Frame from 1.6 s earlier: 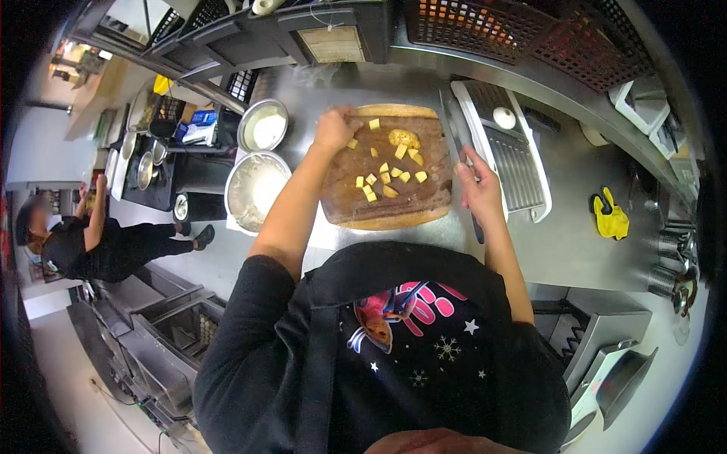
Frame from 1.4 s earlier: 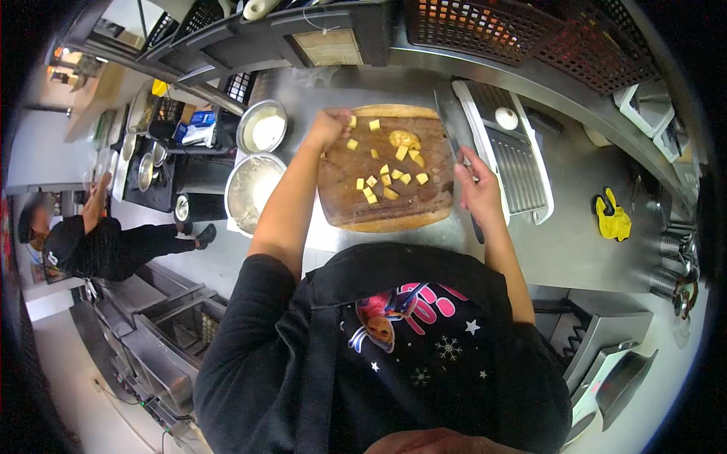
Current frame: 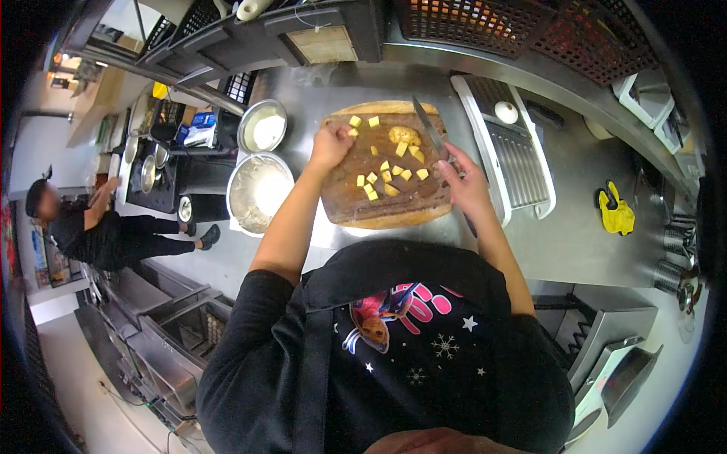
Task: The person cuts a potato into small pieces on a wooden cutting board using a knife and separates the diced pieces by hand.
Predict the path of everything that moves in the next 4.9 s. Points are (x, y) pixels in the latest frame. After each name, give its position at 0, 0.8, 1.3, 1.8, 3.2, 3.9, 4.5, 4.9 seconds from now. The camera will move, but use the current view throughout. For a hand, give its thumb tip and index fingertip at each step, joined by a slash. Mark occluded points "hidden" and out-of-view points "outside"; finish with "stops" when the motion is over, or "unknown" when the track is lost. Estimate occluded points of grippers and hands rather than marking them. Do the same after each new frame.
black-handled kitchen knife: (441, 150) (444, 156) (403, 170) (402, 167) (416, 166) (407, 166) (423, 173) (455, 165)
yellow potato cube: (352, 133) (335, 140) stops
yellow potato cube: (384, 165) (385, 167) hidden hidden (406, 157) (410, 160) (413, 162) (387, 148)
left hand: (349, 137)/(346, 131) (380, 170)/(388, 163) (391, 157)/(393, 146) (398, 156)/(402, 143) (401, 160)/(400, 147) (402, 168)/(407, 160) (411, 164)/(417, 158) (365, 134)/(364, 119)
right hand: (438, 166)/(445, 149) (442, 173)/(449, 160) (408, 191)/(414, 158) (405, 194)/(413, 150) (419, 183)/(413, 152) (410, 181)/(416, 150) (424, 172)/(422, 160) (453, 158)/(456, 148)

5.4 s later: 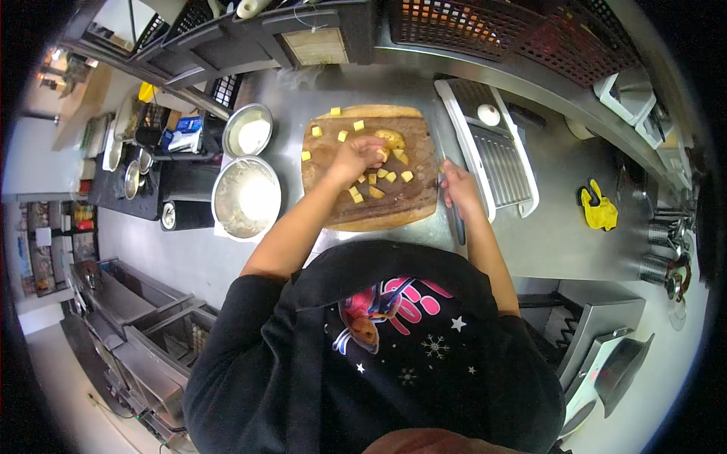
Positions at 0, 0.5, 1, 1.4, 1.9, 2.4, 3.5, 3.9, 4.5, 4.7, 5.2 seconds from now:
black-handled kitchen knife: (443, 168) (406, 159) (395, 161) (391, 160) (431, 166) (452, 178) (399, 168) (400, 165) (409, 165) (406, 162) (434, 171)
yellow potato cube: (382, 153) (382, 155) (382, 156) (382, 158) (355, 148) (331, 139) stops
left hand: (381, 153)/(384, 144) (399, 155)/(405, 140) (391, 156)/(393, 144) (383, 161)/(373, 142) (344, 144)/(341, 134) (406, 184)/(408, 170) (398, 160)/(405, 146) (398, 159)/(404, 146) (402, 162)/(402, 144) (399, 165)/(398, 144) (371, 151)/(366, 136)
right hand: (444, 162)/(444, 158) (403, 175)/(415, 146) (392, 176)/(400, 151) (389, 169)/(391, 155) (427, 155)/(428, 149) (452, 165)/(451, 162) (400, 188)/(415, 153) (397, 184)/(415, 148) (409, 182)/(413, 153) (408, 182)/(411, 156) (430, 166)/(432, 156)

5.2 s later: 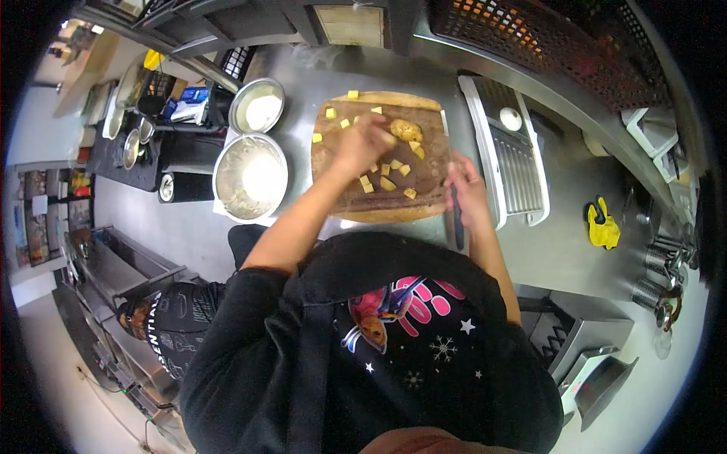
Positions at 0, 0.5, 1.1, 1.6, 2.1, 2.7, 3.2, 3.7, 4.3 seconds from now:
black-handled kitchen knife: (451, 170) (475, 174) (425, 165) (420, 164) (418, 160) (423, 161) (435, 164) (458, 176) (455, 167)
yellow potato cube: (395, 165) (399, 164) (421, 149) hidden hidden hidden (424, 158) (441, 161) hidden
left hand: (388, 142)/(384, 125) (401, 175)/(410, 160) (414, 153)/(421, 142) (411, 154)/(419, 142) (414, 152)/(420, 139) (416, 156)/(419, 135) (421, 158)/(413, 134) (431, 161)/(426, 135) (444, 161)/(451, 134)
right hand: (449, 166)/(450, 154) (472, 162)/(470, 159) (426, 184)/(429, 160) (418, 185)/(434, 147) (420, 182)/(434, 145) (424, 184)/(431, 151) (434, 182)/(437, 157) (464, 179)/(453, 164) (454, 190)/(462, 161)

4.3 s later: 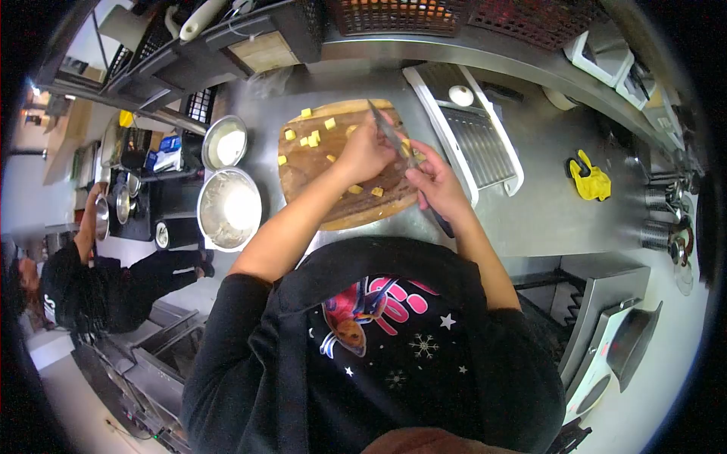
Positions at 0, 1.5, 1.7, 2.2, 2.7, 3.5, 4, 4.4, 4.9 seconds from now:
black-handled kitchen knife: (404, 153) (403, 158) (396, 159) (400, 153) (395, 152) (388, 150) (391, 144) (384, 143) (394, 142)
small potato wedge: hidden (376, 149) (372, 148) (383, 143) (381, 141) stops
left hand: (393, 151)/(392, 123) (370, 146)/(375, 142) (372, 152)/(373, 144) (380, 147)/(380, 139) (379, 146)/(379, 136) (376, 145)/(380, 137) (379, 141)/(382, 132) (378, 141)/(380, 131) (381, 146)/(380, 134)
right hand: (408, 175)/(411, 146) (408, 154)/(392, 149) (402, 155)/(389, 180) (409, 155)/(402, 184) (405, 157)/(391, 163) (389, 169)/(390, 140) (393, 161)/(391, 136) (385, 167)/(389, 134) (395, 159)/(389, 138)

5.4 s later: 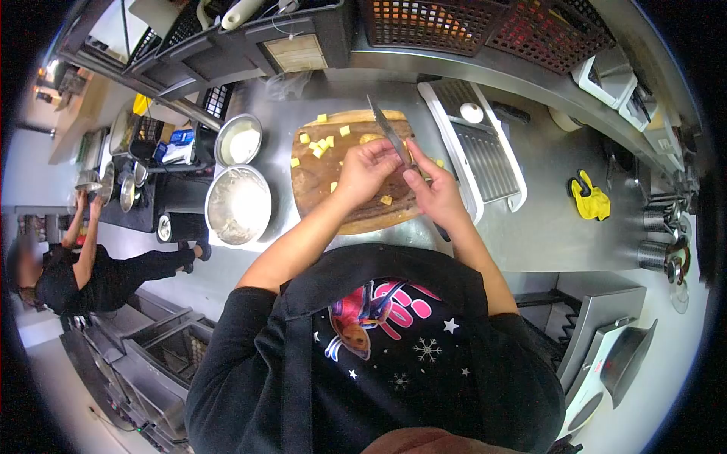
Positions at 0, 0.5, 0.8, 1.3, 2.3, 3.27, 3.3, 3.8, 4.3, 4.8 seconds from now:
black-handled kitchen knife: (403, 153) (417, 159) (437, 147) (407, 160) (422, 166) (416, 175) (415, 174) (435, 173) (433, 172) (383, 166)
small potato wedge: (400, 148) (404, 151) (401, 150) (402, 154) (403, 164) (407, 158) (407, 161) (365, 154) (331, 150) (331, 150)
left hand: (398, 159)/(400, 146) (402, 160)/(405, 145) (395, 150)/(400, 144) (400, 153)/(407, 143) (394, 162)/(402, 155) (405, 163)/(402, 158) (406, 164)/(403, 160) (333, 155)/(338, 146) (346, 176)/(351, 168) (367, 158)/(375, 147)
right hand: (403, 176)/(409, 144) (418, 160)/(411, 146) (434, 164)/(448, 139) (408, 180)/(420, 141) (419, 170)/(418, 151) (411, 173)/(410, 155) (411, 173)/(411, 156) (431, 164)/(430, 158) (429, 164)/(428, 154) (385, 187)/(390, 157)

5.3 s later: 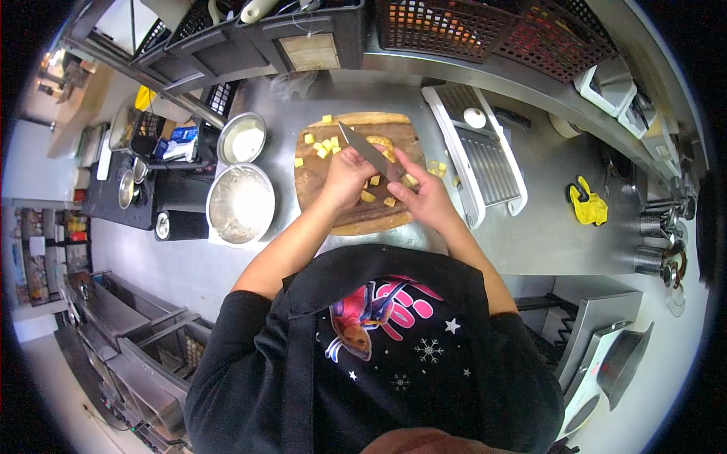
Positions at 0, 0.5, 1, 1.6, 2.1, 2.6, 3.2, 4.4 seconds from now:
black-handled kitchen knife: (386, 167) (418, 160) (438, 179) (448, 178) (404, 172) (396, 162) (399, 163) (439, 185)
yellow potato cube: hidden hidden (395, 159) (333, 164) stops
yellow potato cube: (338, 188) (338, 188) (336, 184) (335, 181) (382, 150) (386, 154) (391, 158) (335, 157)
left hand: (381, 164)/(382, 148) (410, 159)/(411, 142) (391, 166)/(389, 144) (336, 189)/(339, 179) (376, 155)/(384, 146) (388, 164)/(399, 157) (392, 162)/(399, 151) (358, 186)/(368, 176)
right hand: (389, 189)/(397, 152) (417, 180)/(424, 157) (435, 172)/(434, 160) (443, 168)/(443, 164) (402, 185)/(400, 162) (399, 186)/(407, 151) (401, 185)/(403, 157) (441, 174)/(438, 167)

